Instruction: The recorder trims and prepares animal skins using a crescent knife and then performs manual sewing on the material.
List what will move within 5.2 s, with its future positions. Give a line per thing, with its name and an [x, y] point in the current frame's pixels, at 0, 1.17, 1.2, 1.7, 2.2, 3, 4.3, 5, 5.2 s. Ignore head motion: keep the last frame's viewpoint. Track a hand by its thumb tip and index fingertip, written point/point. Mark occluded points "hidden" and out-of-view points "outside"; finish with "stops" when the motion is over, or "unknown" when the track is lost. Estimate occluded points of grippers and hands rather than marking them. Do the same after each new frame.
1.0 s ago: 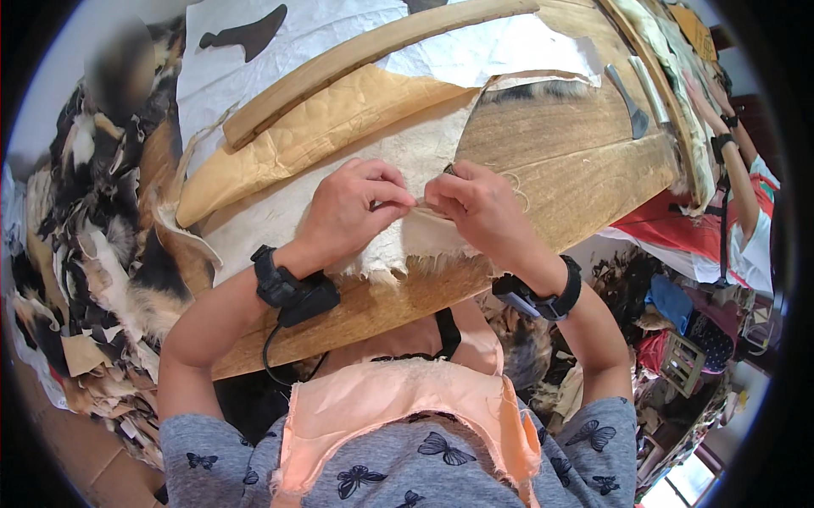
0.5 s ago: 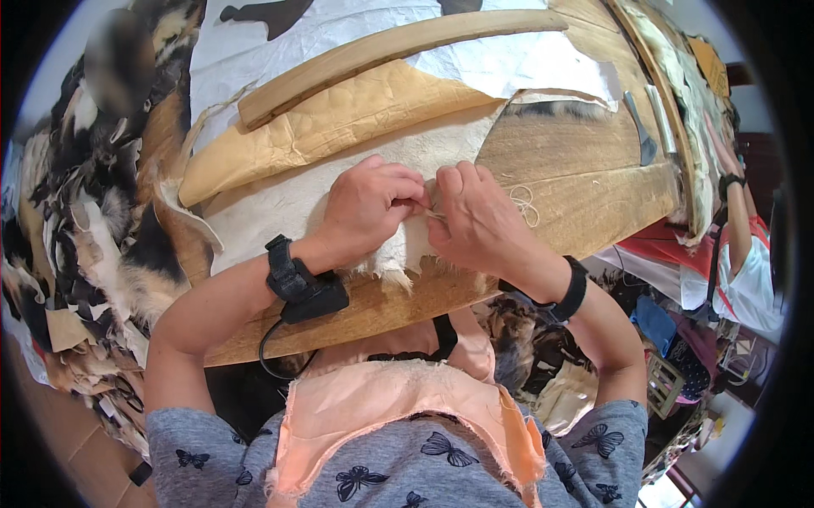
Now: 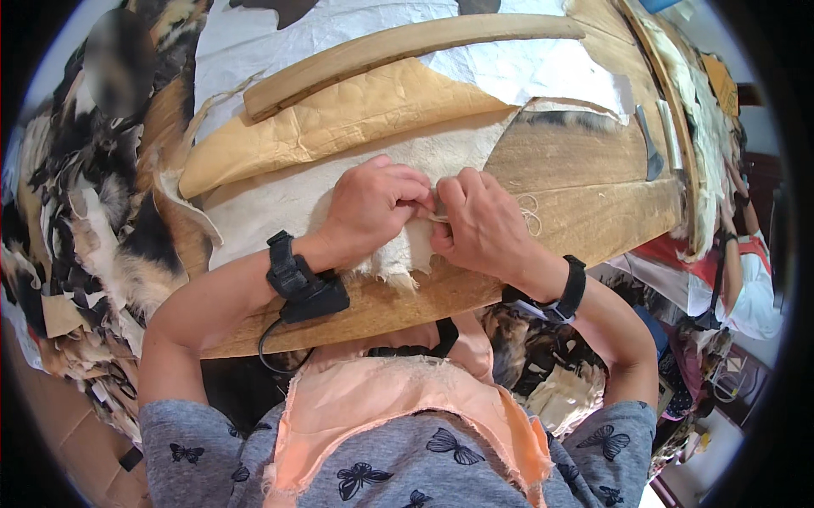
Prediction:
cream animal hide: [343, 197] [356, 202] [356, 201] [362, 199] [362, 198] [368, 199] [376, 194] stops
needle with white thread: [524, 213] [484, 221] [496, 215] [495, 217] [494, 206] [461, 293] [448, 269] [437, 259] [442, 258]
left hand: [413, 209]/[421, 204] [416, 219]/[426, 212] [414, 221]/[424, 213] [411, 221]/[422, 212] [414, 224]/[432, 215] [409, 224]/[430, 216] [425, 211]/[422, 207] [426, 222]/[430, 208] [421, 213]/[418, 208]
right hand: [442, 220]/[447, 197] [542, 197]/[535, 187] [575, 191]/[564, 178] [545, 206]/[538, 196] [495, 237]/[500, 233] [471, 364]/[464, 363] [463, 322]/[463, 314] [458, 279]/[458, 271] [469, 286]/[468, 275]

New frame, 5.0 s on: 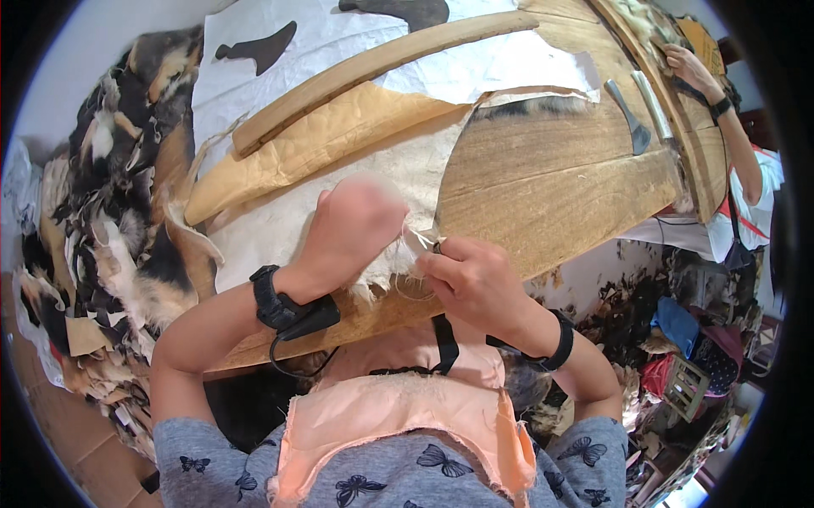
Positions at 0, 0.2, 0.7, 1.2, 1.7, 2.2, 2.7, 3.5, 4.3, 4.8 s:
cream animal hide: [343, 207] [347, 206] [353, 208] [347, 207] [375, 195] [360, 194] [351, 192] [351, 206] [337, 223] [336, 223]
needle with white thread: [412, 260] [417, 259] [420, 269] [423, 277] [509, 314] [517, 277] [655, 192] hidden [663, 167] [663, 167]
left hand: [399, 228]/[403, 214] [396, 221]/[393, 217] [402, 291]/[413, 277] [391, 219]/[390, 218] [418, 255]/[423, 247] [403, 233]/[398, 242] [397, 236]/[393, 246] [434, 225]/[422, 235] [402, 216]/[400, 171] [401, 212]/[400, 167]
right hand: [436, 279]/[434, 270] [448, 285]/[445, 273] [428, 274]/[429, 271] [460, 321]/[462, 311] [547, 352]/[540, 349] [556, 305]/[551, 302] [670, 168]/[669, 168] [644, 135]/[642, 131] [468, 274]/[436, 254] [460, 287]/[435, 269]

